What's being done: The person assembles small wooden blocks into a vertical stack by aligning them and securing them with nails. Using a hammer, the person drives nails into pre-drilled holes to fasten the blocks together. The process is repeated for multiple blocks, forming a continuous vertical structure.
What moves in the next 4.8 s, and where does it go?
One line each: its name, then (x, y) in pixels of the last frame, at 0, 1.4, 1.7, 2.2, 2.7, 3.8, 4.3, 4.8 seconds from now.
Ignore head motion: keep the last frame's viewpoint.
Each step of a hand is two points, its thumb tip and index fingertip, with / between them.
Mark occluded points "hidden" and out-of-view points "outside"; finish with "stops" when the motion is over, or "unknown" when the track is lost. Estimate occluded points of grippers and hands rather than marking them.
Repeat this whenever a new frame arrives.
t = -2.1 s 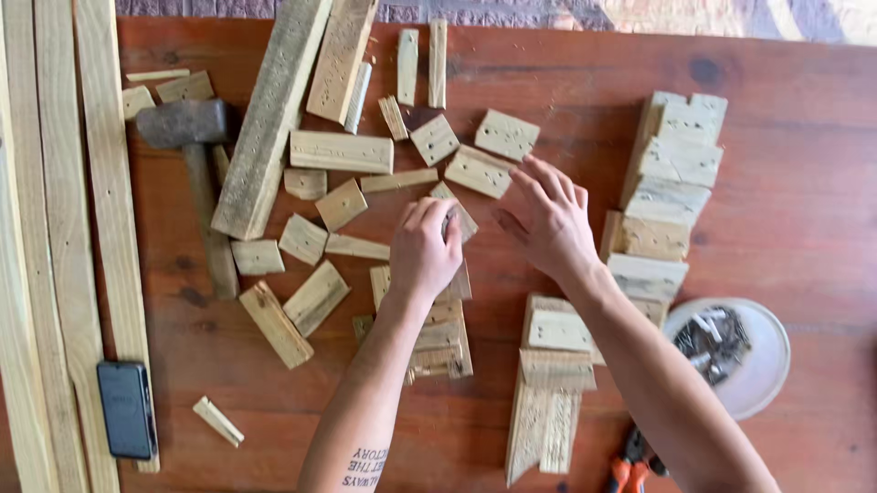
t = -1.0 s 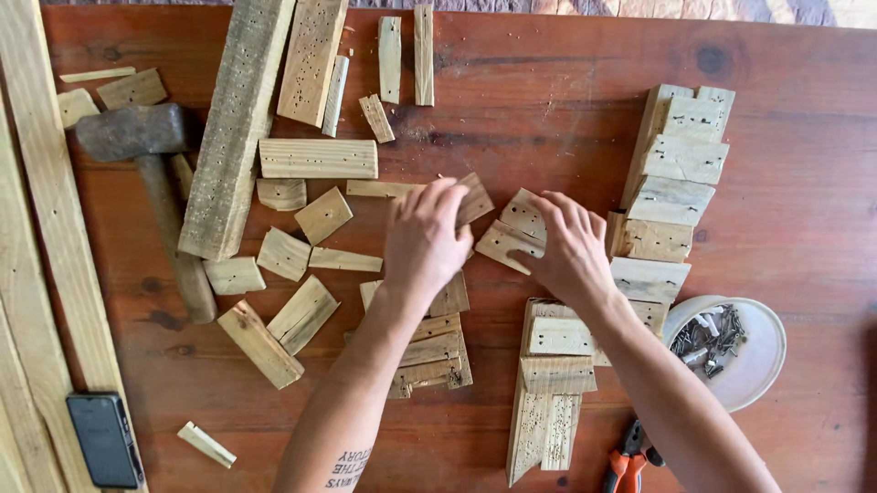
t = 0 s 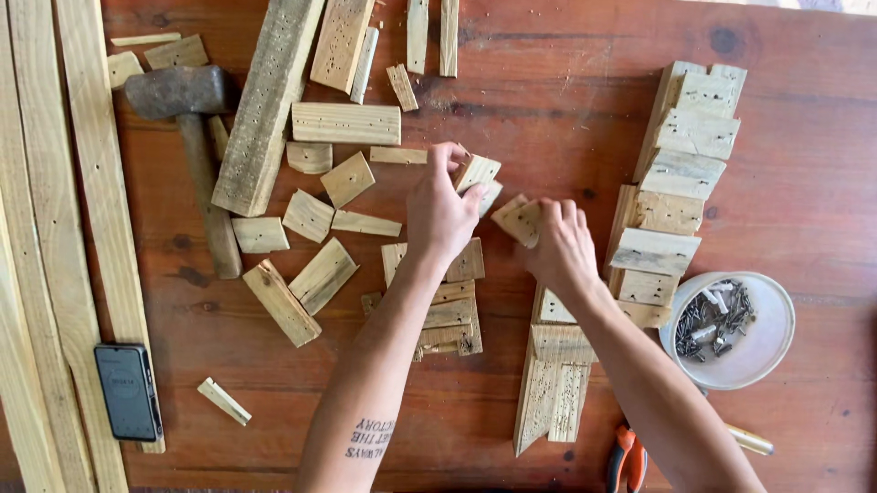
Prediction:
small square wooden block with holes: (476, 173) (522, 400) (535, 400) (515, 410) (522, 425) (499, 391) stops
wide pale wooden block with holes: (521, 222) (592, 433) (576, 427) (579, 433) (554, 451) (552, 438) (552, 434) (548, 411)
narrow wooden block with holes: (508, 211) (576, 440) (561, 438) (566, 436) (579, 454) (576, 454) (576, 454) (570, 417)
notched wooden block with holes: (485, 197) (562, 399) (570, 409) (570, 409) (570, 409) (560, 395) (575, 392) (622, 411)
left hand: (484, 188)/(461, 157) (530, 427)/(508, 382) (551, 432)/(521, 381) (524, 440)/(503, 398) (525, 454)/(514, 426) (565, 477)/(550, 441) (562, 465)/(552, 439) (558, 449)/(548, 415)
right hand: (520, 252)/(543, 206) (591, 447)/(591, 415) (578, 442)/(578, 415) (578, 453)/(589, 421) (558, 481)/(557, 468) (565, 393)/(595, 373) (590, 392)/(592, 377) (638, 412)/(637, 397)

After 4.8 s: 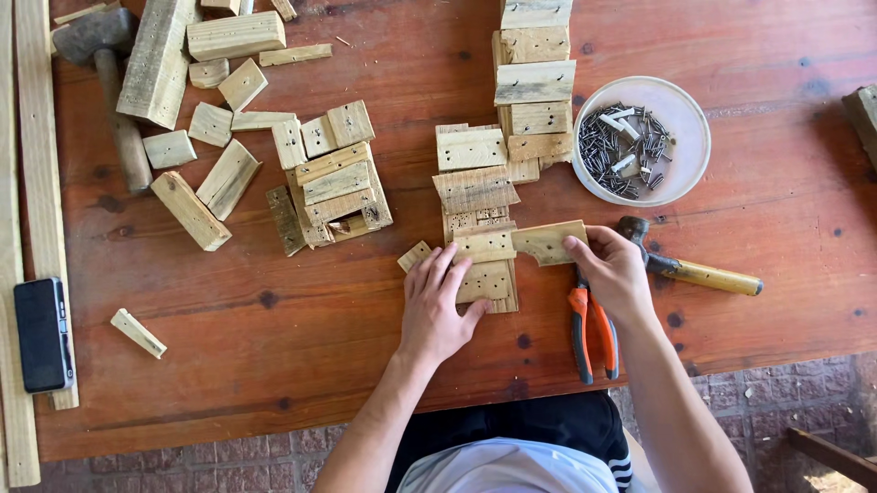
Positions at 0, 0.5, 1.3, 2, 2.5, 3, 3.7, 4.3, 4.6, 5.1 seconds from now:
wide pale wooden block with holes: (484, 281) (477, 255) (485, 257) (500, 329) (513, 339) stops
narrow wooden block with holes: (484, 245) (484, 217) (484, 217) (501, 291) (519, 302) stops
notched wooden block with holes: (550, 242) (531, 275) (491, 292) (506, 368) (512, 376) stops
wooden base strips with cross slats: (476, 208) (476, 208) (480, 197) (494, 271) (521, 278) stops
round plastic tub of nails: (640, 141) (640, 141) (640, 141) (640, 141) (640, 141) (644, 154) (639, 142) (652, 124) stops
left hand: (492, 304)/(469, 262) (474, 283)/(456, 257) (465, 310)/(455, 282) (466, 373)/(468, 351) (471, 263)/(466, 242) (494, 273)/(479, 241) (492, 262)/(476, 231) stops
right hand: (568, 239)/(567, 231) (550, 272)/(553, 251) (511, 286)/(525, 267) (532, 354)/(541, 361) (609, 205)/(619, 179) (588, 216)/(587, 209) (586, 199)/(580, 193) (585, 197)/(582, 192) (573, 200)/(573, 186) (576, 193)/(562, 189)

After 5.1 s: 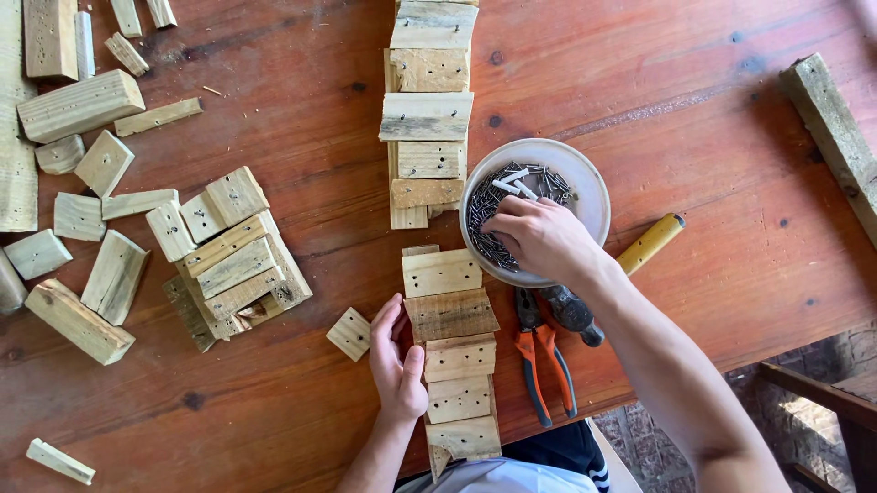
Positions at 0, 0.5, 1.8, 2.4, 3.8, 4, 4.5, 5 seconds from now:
small metal nail: hidden hidden hidden hidden (489, 277) (468, 264) (457, 277) (463, 276)
left hand: (414, 350)/(397, 305) (414, 352)/(398, 306) (419, 347)/(402, 308) (412, 346)/(398, 307) (460, 292)/(462, 269) (456, 284)/(461, 270) (448, 284)/(454, 275) (463, 278)/(462, 275)
right hand: (498, 232)/(483, 230) (504, 245)/(508, 238) (518, 224)/(524, 221) (483, 212)/(491, 207) (496, 266)/(494, 259) (477, 262)/(472, 255) (468, 273)/(467, 269) (485, 290)/(475, 275)

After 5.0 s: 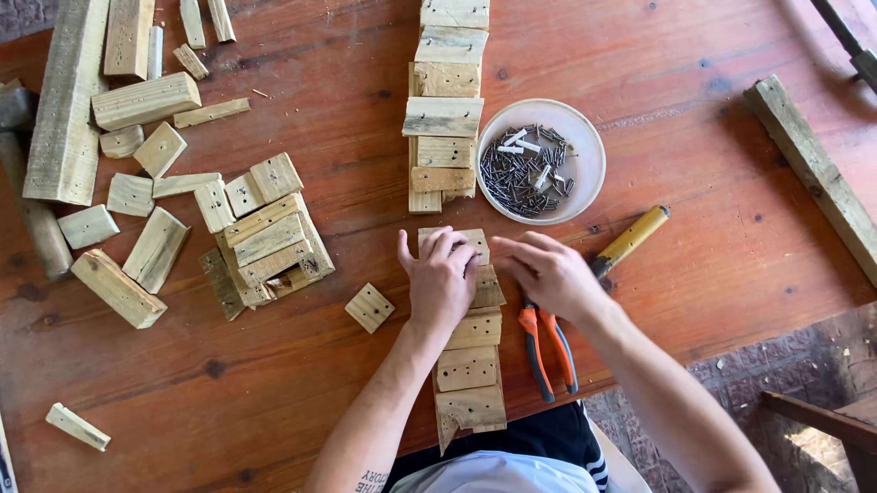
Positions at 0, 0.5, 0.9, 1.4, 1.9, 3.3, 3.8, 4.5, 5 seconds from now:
ball-peen hammer with yellow handle: (600, 266) (601, 268) (590, 275) (542, 272) (575, 273) (554, 267) (527, 268) (520, 272) (579, 279)
left hand: (478, 258)/(477, 255) (478, 256)/(476, 255) (481, 257)/(475, 255) (479, 260)/(477, 255) (497, 315)/(483, 273) (494, 313)/(475, 267) stops
right hand: (500, 259)/(491, 245) (601, 284)/(591, 259) (579, 290)/(581, 272) (532, 279)/(534, 261) (571, 282)/(568, 274) (546, 274)/(542, 256) (519, 281)/(525, 259) (512, 285)/(518, 265) (570, 290)/(576, 266)

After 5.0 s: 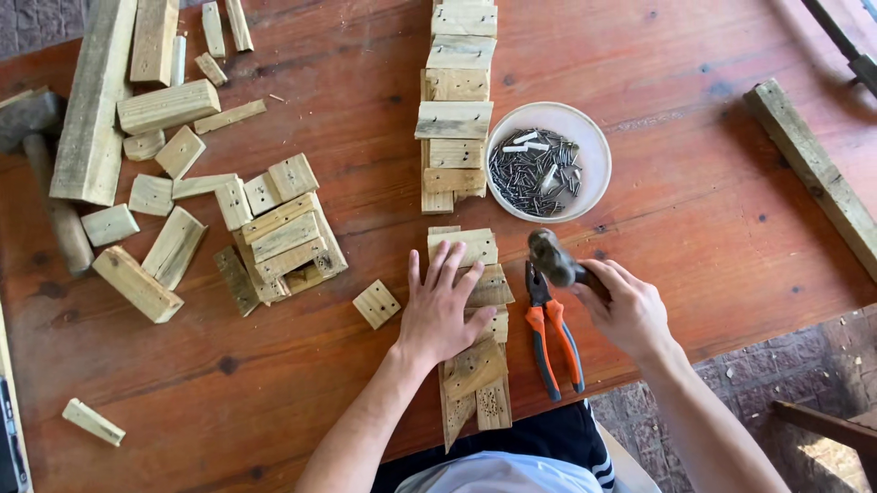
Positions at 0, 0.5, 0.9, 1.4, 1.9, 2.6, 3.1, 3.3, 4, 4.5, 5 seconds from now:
ball-peen hammer with yellow handle: (584, 275) (598, 281) (585, 288) (582, 282) (584, 281) (583, 282) (584, 282) (584, 282) (517, 262) (512, 251) (505, 254)
small metal nail: hidden hidden hidden hidden (531, 187) (451, 228) (444, 234) (436, 250) stops
left hand: (495, 309)/(481, 265) (491, 278)/(489, 253) (506, 223)/(508, 219) (520, 209)/(524, 194) (528, 187)/(532, 183) (419, 254)/(442, 231) (434, 254)/(441, 243) (433, 258)/(436, 250) (440, 253)/(429, 243) (431, 261)/(433, 250) (477, 306)/(459, 264)
right hand: (575, 286)/(580, 263) (584, 290)/(593, 265) (575, 298)/(585, 273) (570, 291)/(584, 266) (570, 291)/(584, 267) (570, 290)/(580, 267) (571, 287)/(581, 266) (571, 288)/(580, 266) (512, 268)/(513, 256) (511, 259)/(510, 246) (497, 260)/(499, 244)

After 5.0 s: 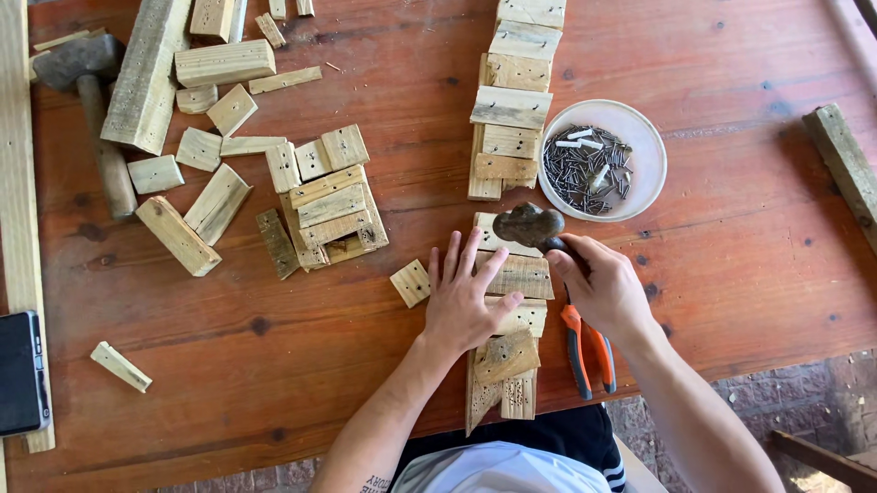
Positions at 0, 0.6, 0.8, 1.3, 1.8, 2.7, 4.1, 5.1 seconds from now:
ball-peen hammer with yellow handle: (559, 248) (542, 248) (540, 249) (595, 248) (557, 249) (565, 246) (635, 283) (632, 277)
left hand: (525, 297)/(506, 253) (519, 299)/(507, 251) (520, 299)/(506, 252) (517, 300)/(506, 253) (518, 300)/(506, 252) (517, 298)/(507, 253) (500, 285)/(485, 245) (552, 179)/(558, 167)
right hand: (551, 254)/(553, 238) (530, 255)/(533, 237) (526, 254)/(532, 238) (577, 254)/(580, 261) (548, 259)/(548, 245) (554, 254)/(552, 236) (617, 289)/(635, 267) (615, 276)/(634, 263)

